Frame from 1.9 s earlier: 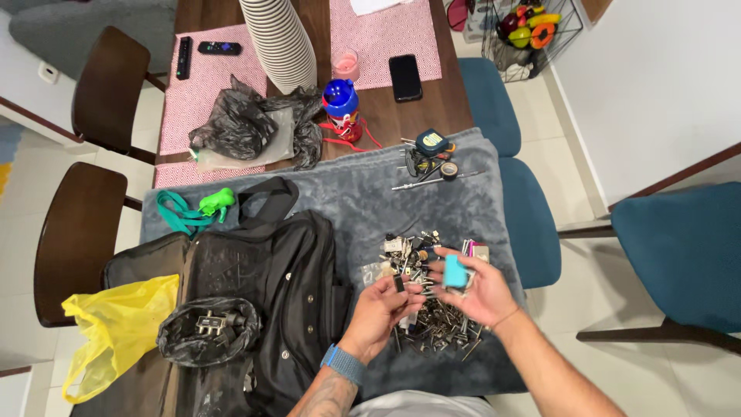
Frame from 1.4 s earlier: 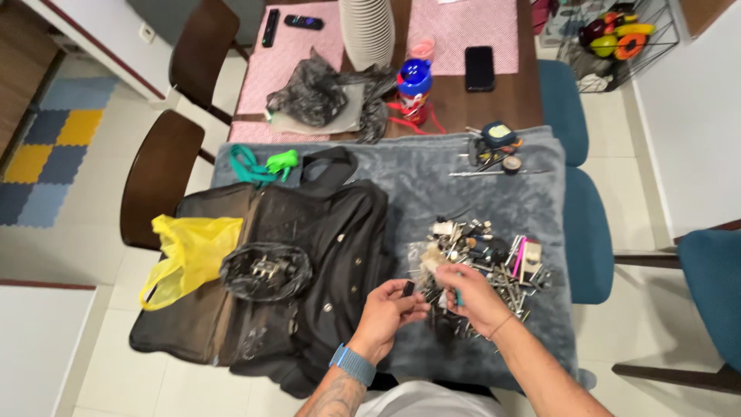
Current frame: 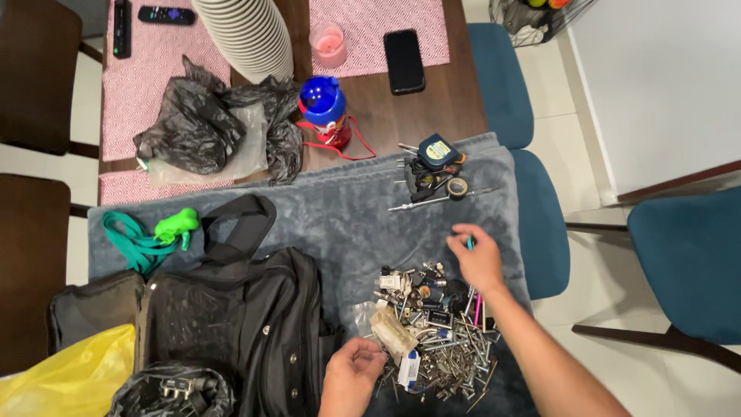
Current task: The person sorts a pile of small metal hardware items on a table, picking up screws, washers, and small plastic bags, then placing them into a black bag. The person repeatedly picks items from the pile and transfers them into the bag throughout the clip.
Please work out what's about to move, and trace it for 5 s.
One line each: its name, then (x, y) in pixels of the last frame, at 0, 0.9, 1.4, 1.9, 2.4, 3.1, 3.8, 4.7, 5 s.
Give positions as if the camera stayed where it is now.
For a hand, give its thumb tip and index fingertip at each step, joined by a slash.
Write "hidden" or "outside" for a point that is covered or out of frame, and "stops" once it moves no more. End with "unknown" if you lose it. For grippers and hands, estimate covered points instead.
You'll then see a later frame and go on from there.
black plastic bag of small parts: (171, 394) (171, 394) (186, 378) (158, 405) (153, 410) stops
small teal and silver device: (469, 242) (276, 372) (184, 384) (153, 384) stops
stack of small silver devices: hidden hidden hidden hidden hidden hidden hidden (430, 364) (431, 387)
left hand: (382, 358)/(376, 355) outside (152, 404)/(140, 392) outside outside (400, 387)/(398, 367) (425, 373)/(419, 357) (431, 334)/(438, 353) (441, 380)/(446, 364)
right hand: (449, 240)/(455, 229) (278, 376)/(278, 363) (185, 395)/(196, 374) outside/(214, 408) outside/(311, 409) (477, 308)/(485, 301) (457, 279)/(461, 266) (432, 375)/(429, 341) (420, 414)/(417, 369)

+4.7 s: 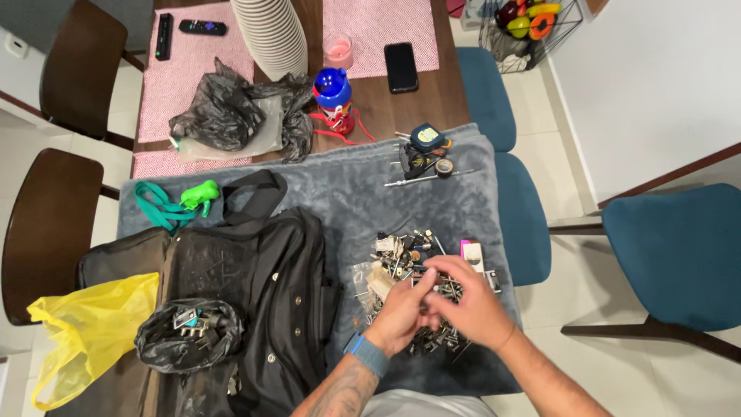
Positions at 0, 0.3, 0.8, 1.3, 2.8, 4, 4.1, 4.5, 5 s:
black plastic bag of small parts: (189, 335) (189, 335) (189, 335) (189, 335) (189, 335) (167, 330) (170, 327) (166, 331) (176, 327)
stack of small silver devices: (431, 292) (431, 312) (425, 297) (420, 296) (187, 366) hidden hidden hidden hidden
small square silver device: (492, 280) (492, 280) (490, 274) (449, 285) hidden hidden hidden hidden hidden
left hand: (432, 270)/(438, 289) (440, 311)/(445, 299) (444, 302)/(440, 301) (409, 267)/(433, 285) (187, 364)/(201, 361) (125, 349)/(105, 341) (142, 359)/(129, 353) (142, 353)/(140, 332) (305, 376)/(307, 351)
right hand: (432, 295)/(430, 265) (421, 328)/(419, 287) (485, 281)/(498, 270) (461, 289)/(458, 284) (179, 392)/(191, 347) (191, 328)/(199, 312) (184, 344)/(188, 330) (179, 360)/(183, 328) (363, 354)/(379, 333)

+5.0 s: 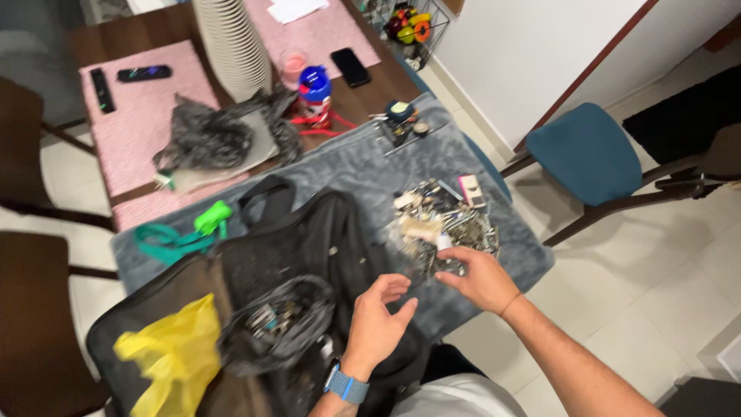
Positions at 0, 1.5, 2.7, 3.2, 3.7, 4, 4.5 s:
black plastic bag of small parts: (278, 323) (278, 323) (278, 323) (278, 323) (243, 355) (272, 336) (279, 310)
pink and silver music players: (471, 190) (495, 198) (480, 205) (311, 305) (221, 354) (210, 366) (203, 369)
left hand: (414, 301)/(405, 283) (472, 194)/(479, 204) (475, 223)/(454, 205) (345, 313)/(321, 288) (203, 375)/(174, 382) (230, 366)/(207, 357) (225, 343)/(219, 342)
right hand: (440, 277)/(442, 258) (497, 207)/(487, 198) (474, 251)/(453, 184) (351, 325)/(343, 304) (279, 348)/(279, 319) (270, 343)/(267, 321) (309, 292)/(319, 276)

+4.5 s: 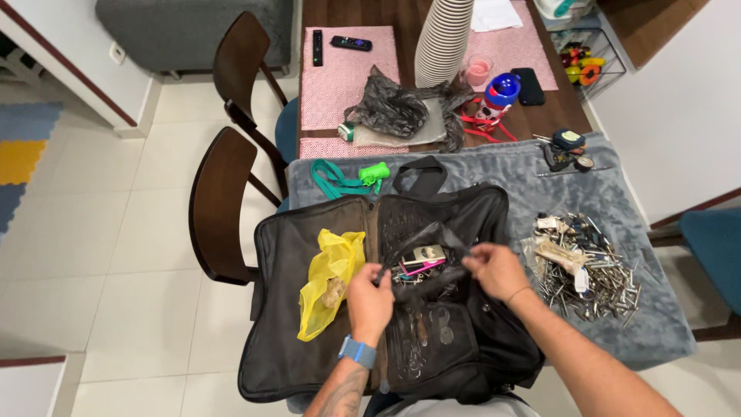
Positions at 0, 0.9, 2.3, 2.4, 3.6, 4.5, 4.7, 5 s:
black plastic bag of small parts: (425, 266) (422, 289) (407, 292) stops
clear packet of wooden dowels: (557, 255) (557, 255) (545, 252) (540, 251) (507, 249) (501, 252) stops
pile of screws and hardware: (585, 271) (585, 271) (585, 271) (571, 259) (564, 286) stops
left hand: (389, 271)/(382, 268) (396, 294)/(397, 293) (602, 289)/(591, 262) (598, 285)/(581, 265) (568, 257)/(554, 234) (562, 242)/(555, 235) stops
right hand: (463, 261)/(472, 252) (432, 299)/(442, 296) (592, 263)/(583, 252) (598, 258)/(589, 247) (586, 244)/(577, 229) (554, 237)/(553, 234) (564, 206)/(556, 207) (542, 227)/(538, 223)

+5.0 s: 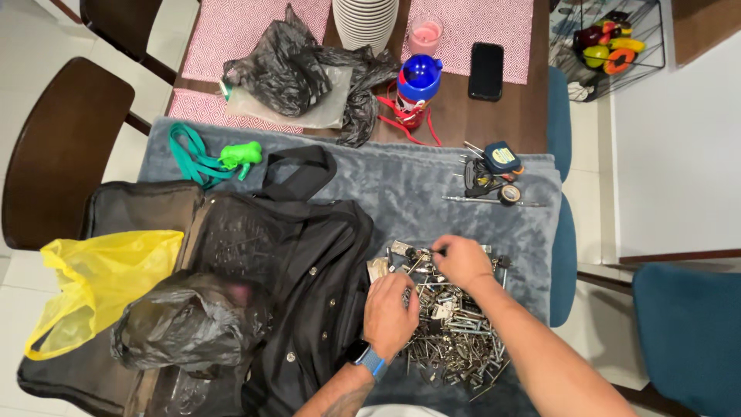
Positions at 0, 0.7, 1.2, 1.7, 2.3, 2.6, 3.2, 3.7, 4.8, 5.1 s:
handful of small metal hardware: hidden hidden (426, 307) (426, 299) (464, 304) (469, 312) (459, 315) (458, 313) (450, 307) (438, 306)
left hand: (413, 294)/(410, 288) (445, 280)/(450, 288) (422, 274)/(434, 291) (441, 304)/(436, 295) (469, 303)/(472, 286) (462, 284)/(476, 295) (464, 290)/(471, 311) (467, 307)/(472, 299) (460, 305)/(462, 294) (445, 287)/(447, 285)
right hand: (438, 258)/(438, 250) (490, 273)/(475, 285) (530, 287)/(526, 281) (480, 275)/(484, 270) (492, 310)/(488, 295) (481, 315)/(482, 308) (493, 288)/(503, 282) (491, 268)/(501, 257) (480, 261)/(486, 255) (476, 290)/(476, 283)

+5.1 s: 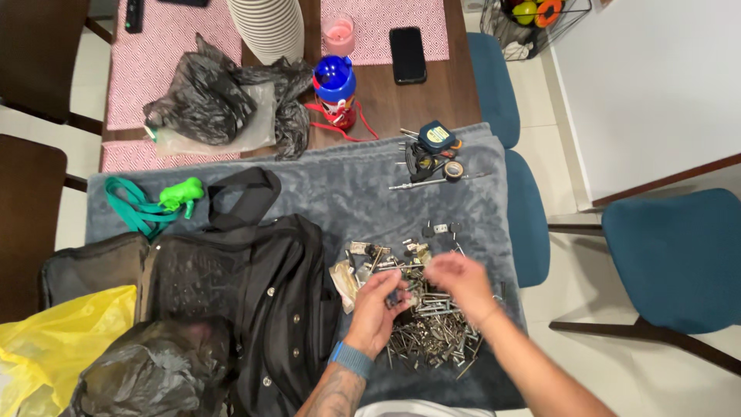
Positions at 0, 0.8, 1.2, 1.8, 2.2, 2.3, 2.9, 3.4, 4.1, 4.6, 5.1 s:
black plastic bag of small parts: (150, 371) (150, 371) (150, 371) (150, 371) (150, 371) (150, 371) (148, 350) (179, 342) (163, 351) (157, 335) (157, 335)
handful of small metal hardware: (394, 297) (387, 299) (393, 304) (350, 354) (259, 375) (241, 382) (172, 330) hidden hidden hidden hidden
left hand: (396, 276)/(399, 273) (384, 286)/(394, 276) (377, 276)/(402, 284) (311, 339)/(342, 343) outside outside (96, 368)/(99, 370) (75, 351)/(75, 346) (69, 399)/(76, 386) outside (349, 353)/(346, 343)
right hand: (432, 271)/(432, 264) (412, 245)/(420, 233) (415, 309)/(416, 283) (365, 304)/(329, 316) (253, 338)/(242, 359) (234, 342)/(224, 364) (172, 312)/(166, 316) (195, 343)/(208, 321) (133, 390)/(132, 371) (258, 413)/(270, 384) (410, 344)/(411, 330)

